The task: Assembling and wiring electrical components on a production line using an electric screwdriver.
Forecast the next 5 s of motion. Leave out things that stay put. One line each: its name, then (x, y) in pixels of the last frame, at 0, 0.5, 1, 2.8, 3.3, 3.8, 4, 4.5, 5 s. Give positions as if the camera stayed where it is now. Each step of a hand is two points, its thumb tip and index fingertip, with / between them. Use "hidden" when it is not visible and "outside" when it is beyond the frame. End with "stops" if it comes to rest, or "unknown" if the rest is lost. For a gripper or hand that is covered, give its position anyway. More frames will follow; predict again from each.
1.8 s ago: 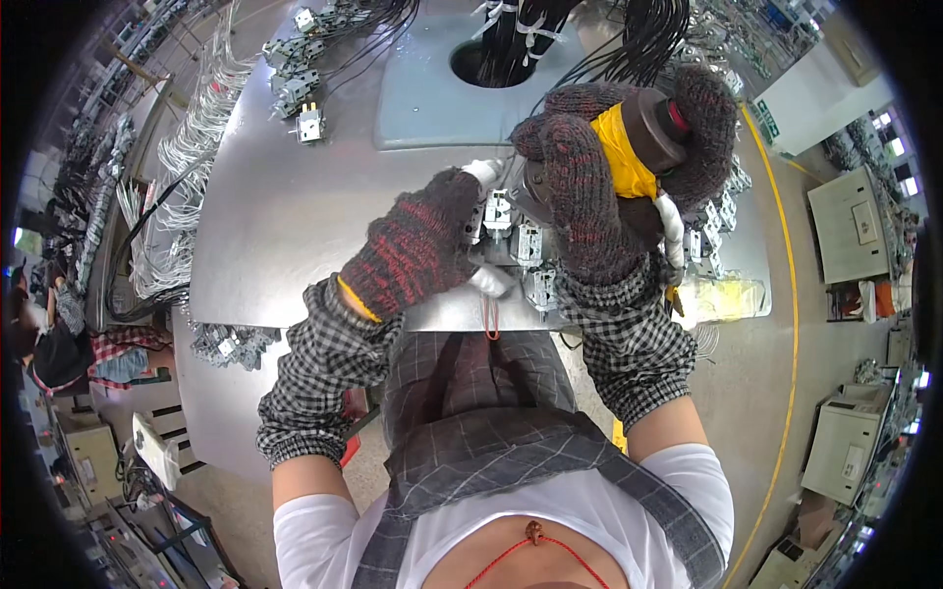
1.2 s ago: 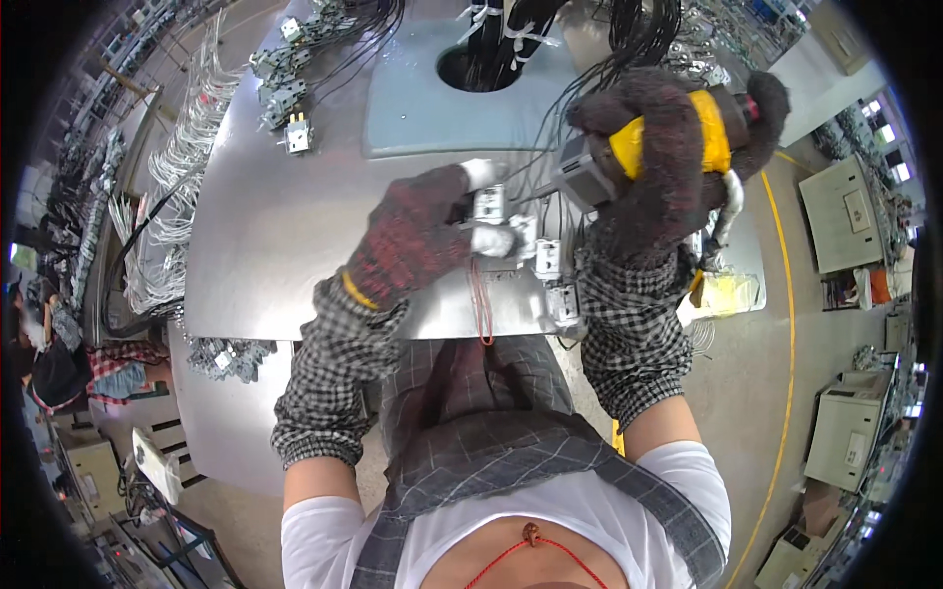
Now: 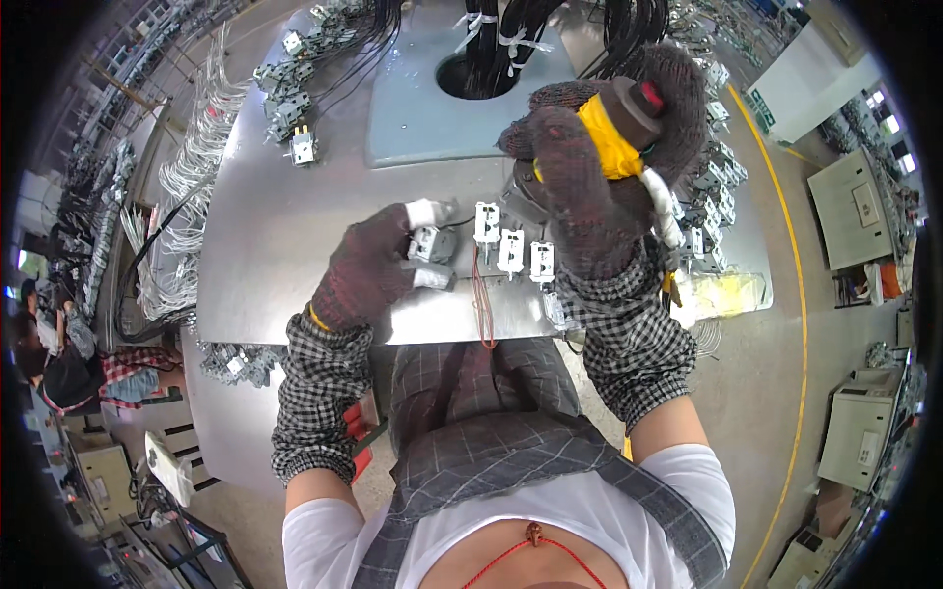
yellow-taped electric screwdriver: (607, 140) (633, 144) (608, 140) (855, 345) (759, 132) (573, 39) (558, 42) (689, 72) (673, 108)
bundle of black-wired metal components: (710, 191) (710, 191) (710, 191) (650, 182) (341, 431) (162, 496) (165, 501) (142, 353) hidden
metal component with black lead: (429, 243) (473, 213) (492, 218) hidden hidden hidden hidden hidden hidden
left hand: (450, 278)/(445, 209) (494, 255)/(481, 188) (504, 266)/(488, 195) unknown
right hand: (579, 129)/(627, 53) (611, 116)/(709, 61) (549, 160)/(547, 122) (893, 357)/(908, 283) (834, 109)/(783, 41) outside/(550, 3) outside (683, 35)/outside (712, 101)/(679, 85)

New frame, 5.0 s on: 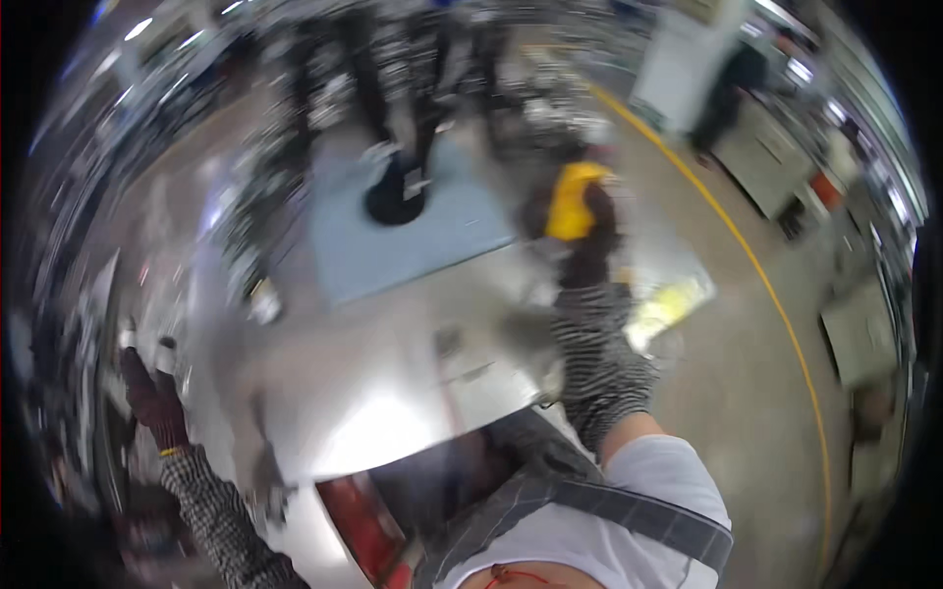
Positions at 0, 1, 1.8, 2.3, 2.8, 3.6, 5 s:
yellow-taped electric screwdriver: (572, 203) (513, 246) (535, 236) (550, 233) (561, 210) (520, 270) (490, 272)
bundle of black-wired metal components: (265, 206) (297, 280) (333, 298) (284, 323) (279, 335) stops
metal component with black lead: hidden hidden hidden hidden (359, 346) (445, 341) (437, 349)
left hand: (156, 350)/(118, 332) (317, 197)/(316, 187) (342, 185)/(319, 178) (362, 382)/(350, 329) (330, 362)/(332, 338) (455, 367)/(439, 320) (433, 389)/(400, 341)
right hand: (604, 183)/(571, 176) (516, 228)/(475, 194) (544, 209)/(510, 196) (571, 204)/(535, 155) (613, 162)/(564, 107) (505, 255)/(522, 171) (477, 253)/(513, 160)

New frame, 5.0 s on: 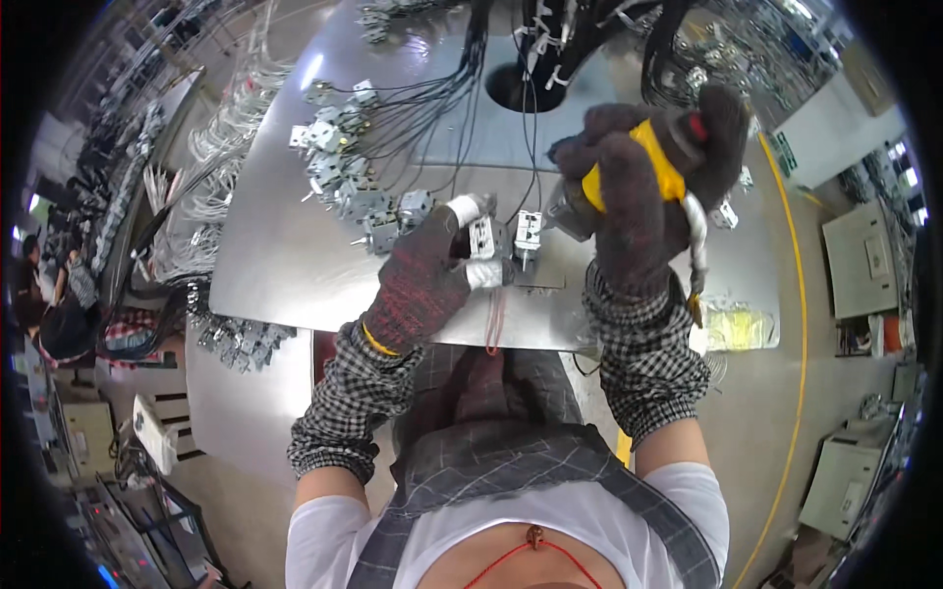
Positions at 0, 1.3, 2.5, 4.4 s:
yellow-taped electric screwdriver: (637, 166) (640, 182) (695, 174) (713, 173)
metal component with black lead: (483, 239) (534, 227) (534, 227) hidden
metal component with black lead: hidden (427, 244) (525, 227) (585, 229)
metal component with black lead: hidden hidden (393, 240) (531, 228)
left hand: (506, 268)/(490, 208) (433, 282)/(418, 234) (549, 262)/(533, 192) (533, 262)/(535, 198)
right hand: (639, 136)/(698, 81) (629, 166)/(684, 101) (727, 144)/(784, 114) (706, 144)/(781, 118)

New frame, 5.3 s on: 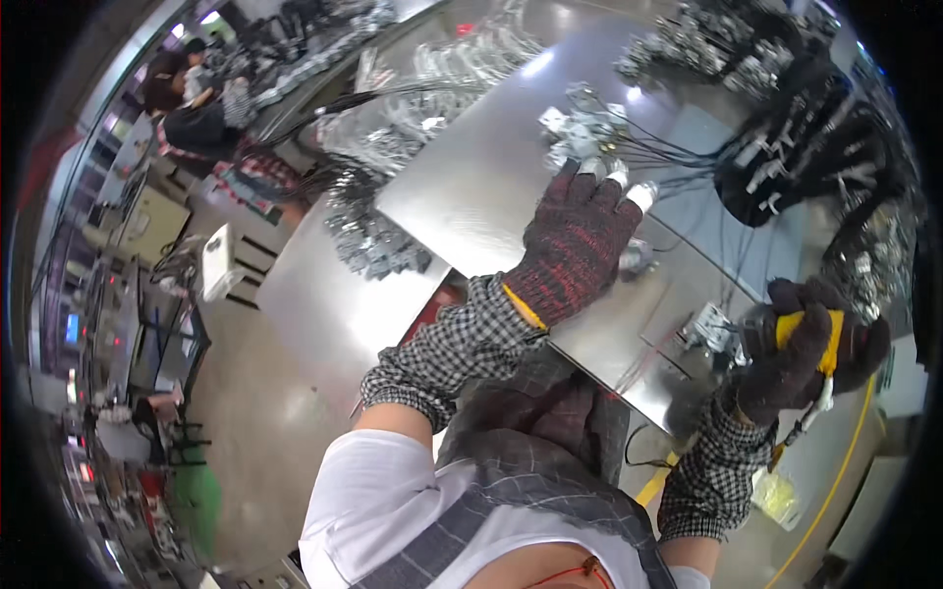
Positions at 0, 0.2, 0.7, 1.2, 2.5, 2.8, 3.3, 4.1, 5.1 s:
yellow-taped electric screwdriver: (806, 339) (799, 333) (804, 338) (814, 320) (808, 320) (839, 316) (831, 267) (820, 286) (813, 324)
metal component with black lead: (635, 258) (635, 258) (651, 259) (655, 320) (706, 311) (706, 311) hidden hidden hidden
metal component with black lead: hidden hidden hidden (634, 249) (655, 243) (695, 305) (713, 261) (715, 281) (720, 313)
metal component with black lead: hidden hidden hidden hidden hidden hidden hidden (596, 228) (605, 252)
left hand: (634, 255)/(649, 202) (611, 243)/(624, 207) (635, 283)/(657, 253) (652, 352)/(701, 301) (635, 228)/(649, 216) (693, 316)/(701, 263) (700, 303)/(722, 242) (700, 322)/(720, 267) (586, 259)/(614, 201)
right hand: (823, 316)/(807, 277) (806, 318)/(810, 283) (818, 312)/(813, 283) (834, 305)/(883, 291) (854, 340)/(867, 284) (864, 320)/(892, 291) (831, 242)/(889, 220) (833, 260)/(893, 269) (812, 298)/(882, 301)

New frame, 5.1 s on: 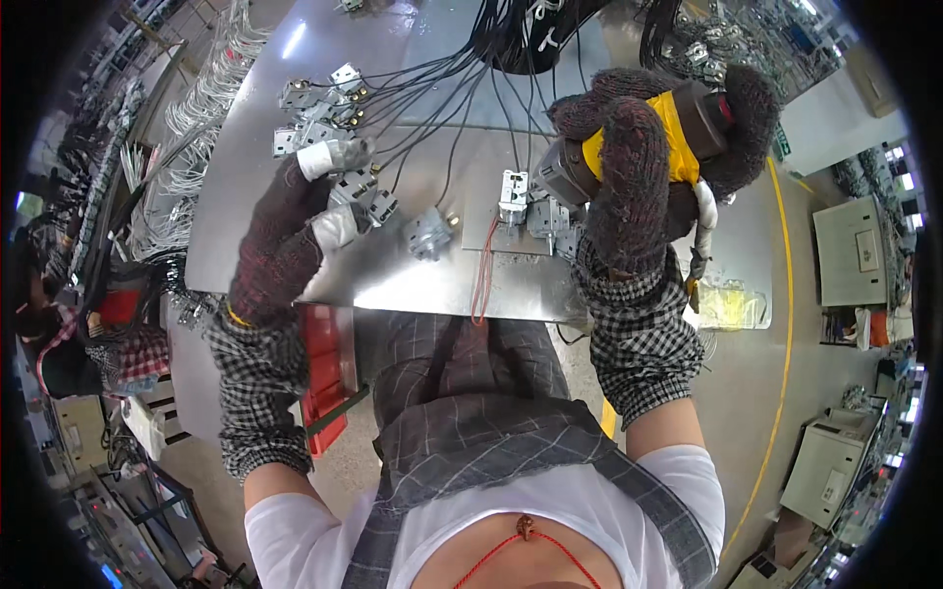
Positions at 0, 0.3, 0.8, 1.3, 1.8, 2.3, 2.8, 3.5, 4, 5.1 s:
yellow-taped electric screwdriver: (645, 144) (642, 142) (648, 142) (724, 135) (658, 133) (646, 135) (646, 140) (641, 141) (680, 116) (639, 113)
metal component with black lead: (368, 203) (348, 215) (427, 232) (510, 188) (506, 190) (509, 195) (509, 194) (509, 194) (509, 194) hidden
metal component with black lead: hidden hidden hidden hidden hidden (376, 203) (437, 222) (460, 237) (483, 178) (506, 176)
metal component with black lead: hidden hidden hidden hidden hidden hidden hidden hidden (338, 180) (394, 203)
left hand: (347, 226)/(347, 150) (282, 225)/(344, 171) (456, 251)/(418, 165) (535, 244)/(511, 159) (521, 232)/(515, 156) (521, 231)/(509, 157) (431, 245)/(429, 186) (462, 249)/(456, 199) (505, 224)/(500, 149) (392, 227)/(405, 165)
right hand: (623, 116)/(737, 78) (625, 112)/(739, 75) (634, 102)/(744, 76) (759, 111)/(797, 86) (650, 100)/(754, 72) (647, 113)/(720, 53) (629, 122)/(698, 62) (668, 119)/(715, 60) (707, 85)/(777, 63) (665, 112)/(723, 36)

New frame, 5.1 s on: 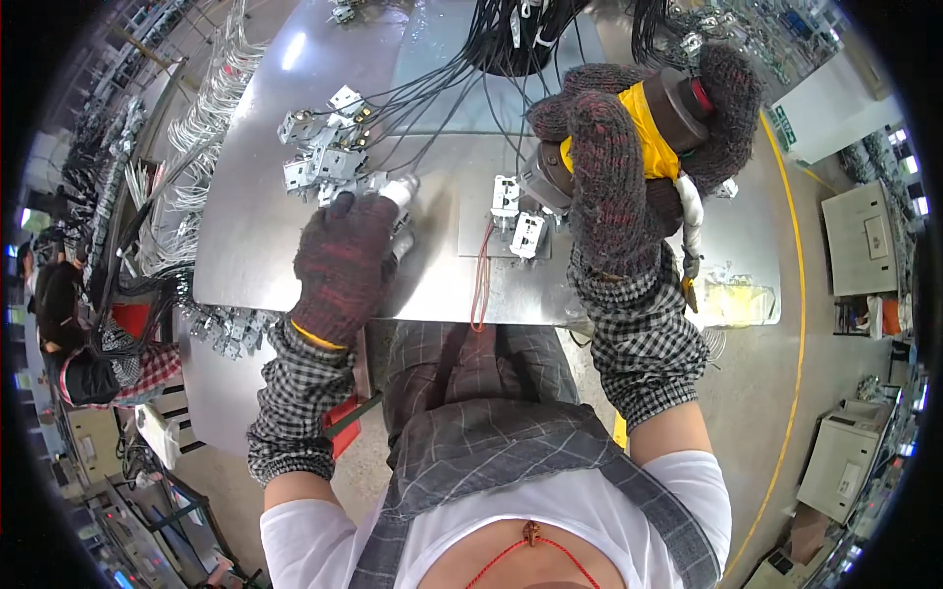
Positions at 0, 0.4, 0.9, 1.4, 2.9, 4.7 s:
yellow-taped electric screwdriver: (631, 135) (630, 139) (643, 117) (640, 86) (680, 130) (684, 145)
metal component with black lead: (396, 221) (384, 218) (449, 231) (497, 178) (532, 216) (532, 216)
metal component with black lead: hidden hidden hidden hidden (491, 196) (537, 217)
left hand: (396, 243)/(406, 183) (325, 215)/(383, 183) (474, 237)/(446, 187) (515, 212)/(503, 145) (521, 238)/(511, 166) (499, 228)/(495, 163)
right hand: (656, 135)/(717, 47) (605, 107)/(708, 48) (642, 89)/(736, 35) (619, 57)/(734, 21) (698, 118)/(761, 70) (641, 118)/(758, 99)

